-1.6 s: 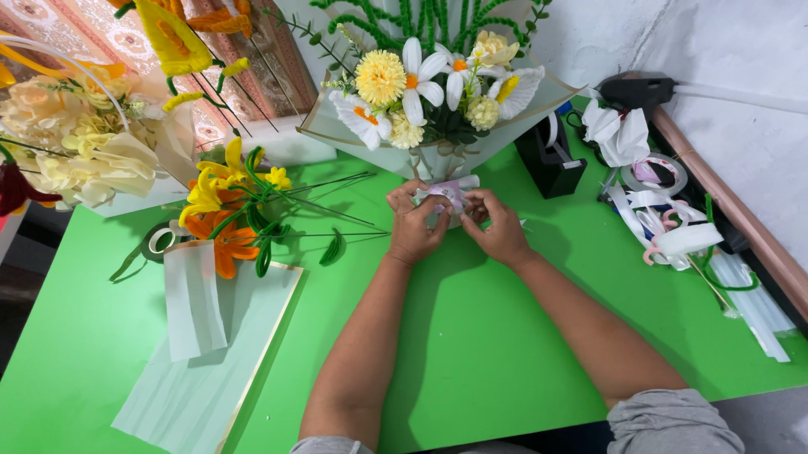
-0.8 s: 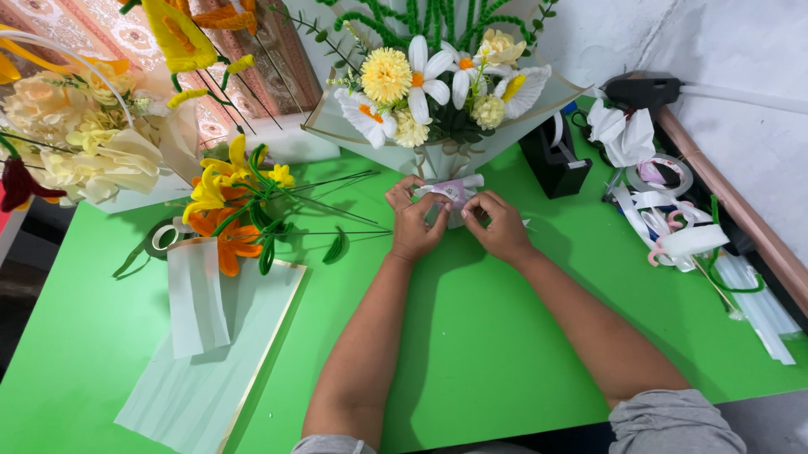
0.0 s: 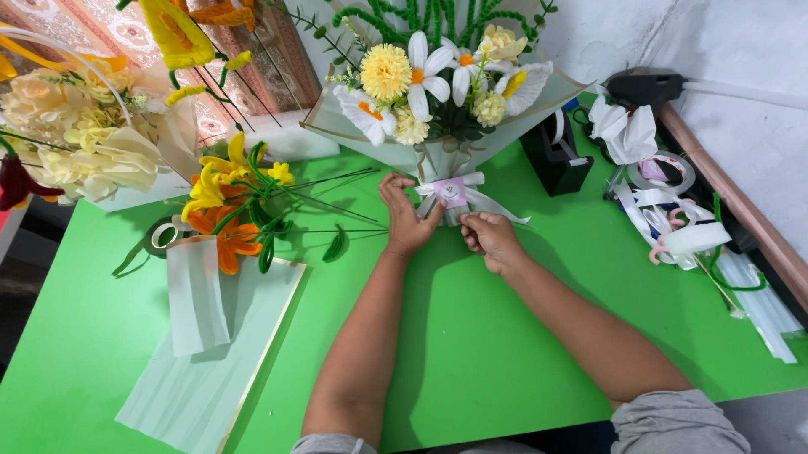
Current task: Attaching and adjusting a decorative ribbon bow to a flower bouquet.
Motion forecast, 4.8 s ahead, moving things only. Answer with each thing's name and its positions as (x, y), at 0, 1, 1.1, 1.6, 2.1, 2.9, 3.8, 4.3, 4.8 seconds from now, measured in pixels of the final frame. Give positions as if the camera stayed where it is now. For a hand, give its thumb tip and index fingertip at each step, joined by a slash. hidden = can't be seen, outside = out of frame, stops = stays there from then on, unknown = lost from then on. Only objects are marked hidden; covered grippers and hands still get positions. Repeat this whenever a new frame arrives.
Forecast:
left hand: (444, 201)/(412, 187) (447, 203)/(415, 185) (448, 205)/(415, 187) (450, 208)/(416, 186) (450, 206)/(416, 185) (454, 212)/(418, 181) (453, 215)/(416, 182) (440, 201)/(410, 176) (435, 197)/(407, 176)
right hand: (461, 216)/(461, 220) (459, 218)/(459, 222) (459, 218)/(459, 222) (457, 219)/(456, 222) (455, 220)/(458, 226) (474, 213)/(473, 203) (466, 219)/(453, 207) (463, 223)/(451, 211) (461, 226)/(450, 220)

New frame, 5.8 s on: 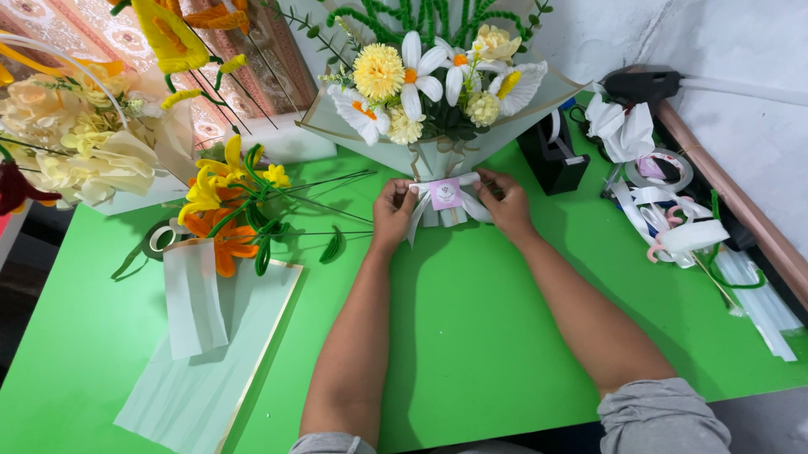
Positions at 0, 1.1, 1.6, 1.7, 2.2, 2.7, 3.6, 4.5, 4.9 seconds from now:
plain white satin ribbon bow: (660, 203) (660, 203) (660, 203) (660, 203) (660, 203) (660, 203) (672, 205) (576, 168) (521, 221)
left hand: (413, 186)/(414, 184) (413, 187)/(415, 177) (412, 184)/(413, 185) (409, 184)/(411, 185) (402, 184)/(402, 177) (404, 186)/(408, 180) (409, 187)/(411, 182) (415, 187)/(415, 182) (502, 228)/(518, 212)
right hand: (474, 182)/(478, 170) (479, 183)/(480, 174) (479, 178)/(481, 178) (483, 178)/(485, 179) (547, 180)/(539, 167) (702, 203)/(701, 197) (707, 190)/(678, 221) (597, 195)/(603, 166) (537, 219)/(519, 209)

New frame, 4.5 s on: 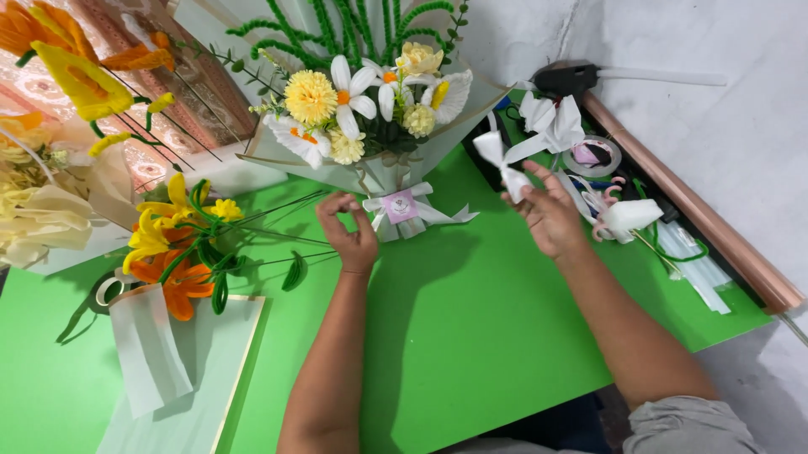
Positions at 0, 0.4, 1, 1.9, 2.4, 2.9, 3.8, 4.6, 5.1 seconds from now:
plain white satin ribbon bow: (502, 165) (458, 222) (438, 225) (432, 228) (409, 225) (422, 227) (423, 227) (431, 234) (429, 232)
left hand: (352, 203)/(350, 198) (440, 231)/(452, 214) (432, 236)/(430, 224) (436, 238)/(434, 231) (412, 224)/(412, 227) (423, 231)/(416, 218) (426, 232)/(420, 222) (435, 240)/(403, 203) (449, 252)/(411, 207)
right hand: (526, 188)/(528, 160) (476, 218)/(459, 210) (466, 218)/(457, 213) (456, 232)/(456, 224) (456, 238)/(457, 241) (487, 230)/(469, 215) (433, 258)/(439, 261) (451, 232)/(450, 222) (445, 232)/(449, 226)

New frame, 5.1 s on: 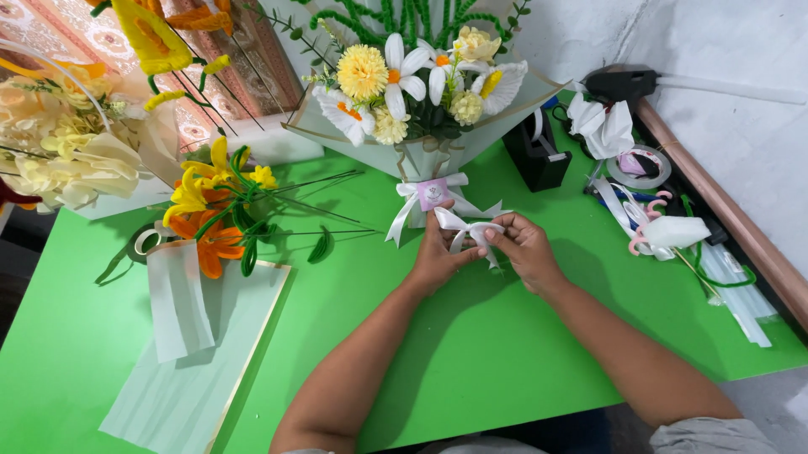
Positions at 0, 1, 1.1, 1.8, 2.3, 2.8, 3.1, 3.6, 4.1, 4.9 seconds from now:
plain white satin ribbon bow: (468, 228) (478, 226) (481, 229) (479, 238) stops
left hand: (484, 251)/(450, 201) (470, 239)/(446, 197) (473, 243)/(450, 197) (460, 250)/(458, 205) (478, 242)/(456, 205) (477, 242)/(455, 204) (477, 235)/(465, 215) (459, 223)/(456, 220) (455, 229)/(470, 212) (486, 250)/(472, 212)
right hand: (483, 231)/(487, 225) (485, 239)/(488, 215) (483, 241)/(488, 217) (483, 240)/(485, 231) (479, 247)/(480, 239) stops

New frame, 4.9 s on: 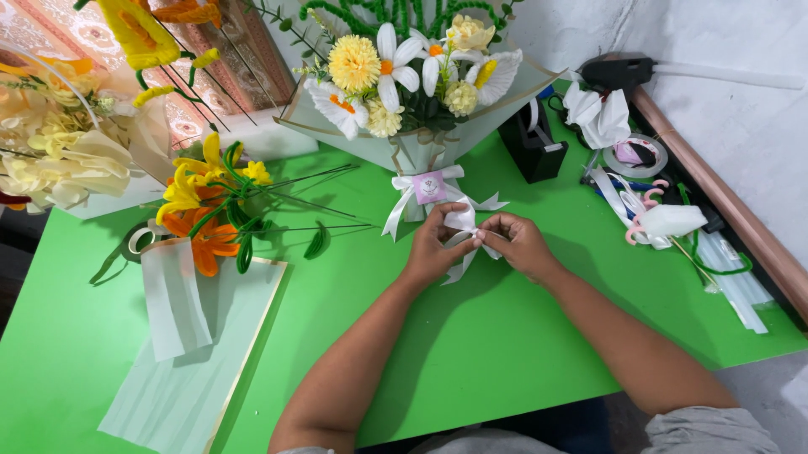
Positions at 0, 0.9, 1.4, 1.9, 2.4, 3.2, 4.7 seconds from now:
plain white satin ribbon bow: (471, 231) (466, 224) (474, 228) (476, 228) (478, 226) (476, 221) (427, 201)
left hand: (481, 242)/(467, 204) (471, 234)/(448, 193) (472, 247)/(466, 203) (473, 246)/(467, 202) (464, 220)/(460, 211) (460, 244)/(483, 211) (437, 221)/(425, 177)
right hand: (475, 236)/(478, 232) (477, 234)/(476, 223) (495, 217)/(494, 208) (489, 220)/(486, 211) (480, 233)/(480, 230) (477, 230)/(476, 227) (429, 208)/(434, 194)

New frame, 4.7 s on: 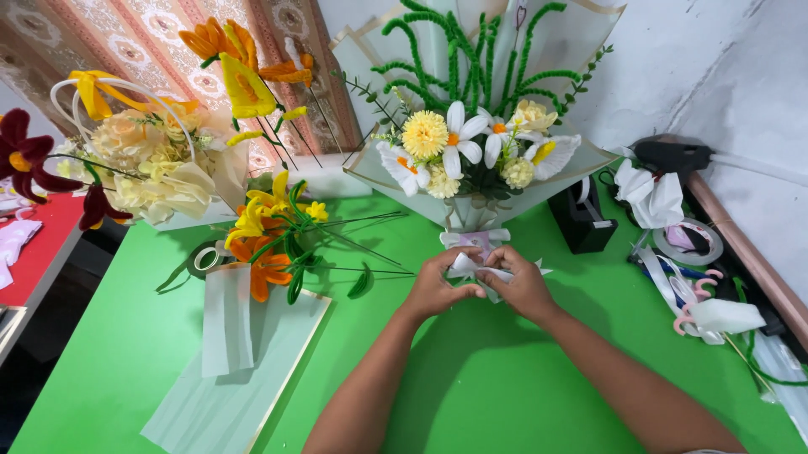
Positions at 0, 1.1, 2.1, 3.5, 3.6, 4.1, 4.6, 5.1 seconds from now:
plain white satin ribbon bow: (477, 270) (465, 77) (490, 108) (441, 175) (438, 175) (428, 174) stops
left hand: (486, 293)/(480, 248) (456, 78)/(453, 68) (482, 107)/(473, 90) (434, 182)/(427, 167) (430, 181)/(422, 166) (423, 181)/(398, 163) (424, 178)/(407, 155) (420, 176)/(404, 152)
right hand: (477, 275)/(484, 262) (497, 270)/(486, 281) stops

